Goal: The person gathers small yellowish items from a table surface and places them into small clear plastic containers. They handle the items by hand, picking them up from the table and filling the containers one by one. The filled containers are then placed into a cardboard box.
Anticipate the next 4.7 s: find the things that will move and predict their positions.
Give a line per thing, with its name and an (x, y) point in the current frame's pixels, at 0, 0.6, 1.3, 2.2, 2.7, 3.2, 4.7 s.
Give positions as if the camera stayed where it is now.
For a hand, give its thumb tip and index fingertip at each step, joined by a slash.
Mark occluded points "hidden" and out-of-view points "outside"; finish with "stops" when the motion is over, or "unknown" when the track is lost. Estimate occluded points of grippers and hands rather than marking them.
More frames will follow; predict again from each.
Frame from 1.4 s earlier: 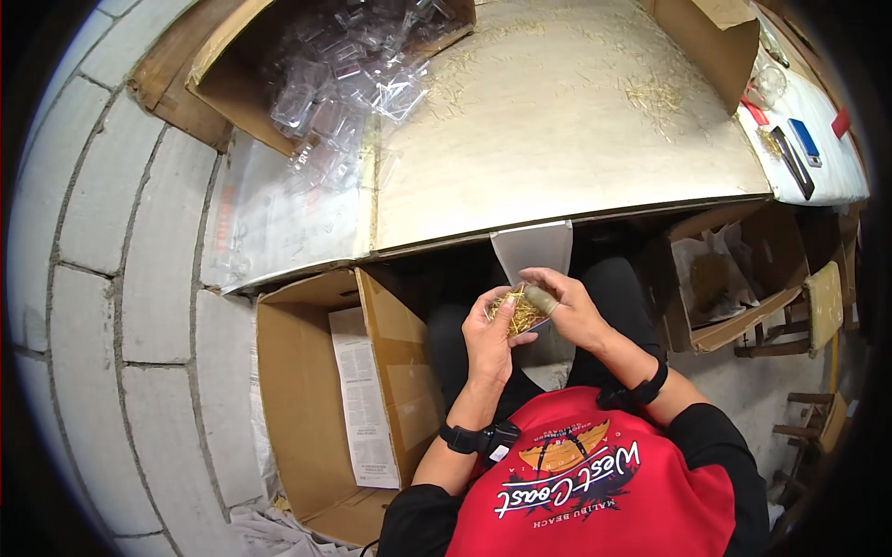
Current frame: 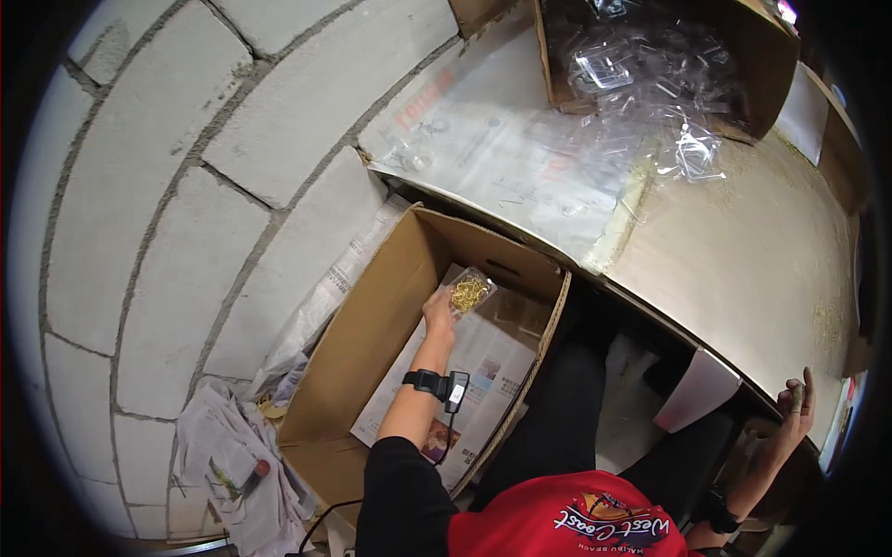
small clear plastic container: hidden (631, 198) (630, 202) (657, 394) (602, 401) (628, 436) (615, 414)
bunch of small gold pins: (829, 331) (829, 331) (771, 303) (763, 321) (754, 315) (699, 412) (619, 415)
left hand: (445, 288)/(452, 286) (453, 299)/(453, 293) (626, 205)/(617, 194) (661, 349)/(682, 363) (610, 373)/(611, 385) (645, 388)/(650, 404) (627, 387)/(631, 389)
right hand: (797, 386)/(804, 368) (799, 342)/(807, 325) (762, 314)/(772, 287) (698, 379)/(707, 364) (767, 321)/(776, 304) (705, 388)/(718, 363) (719, 353)/(733, 333)

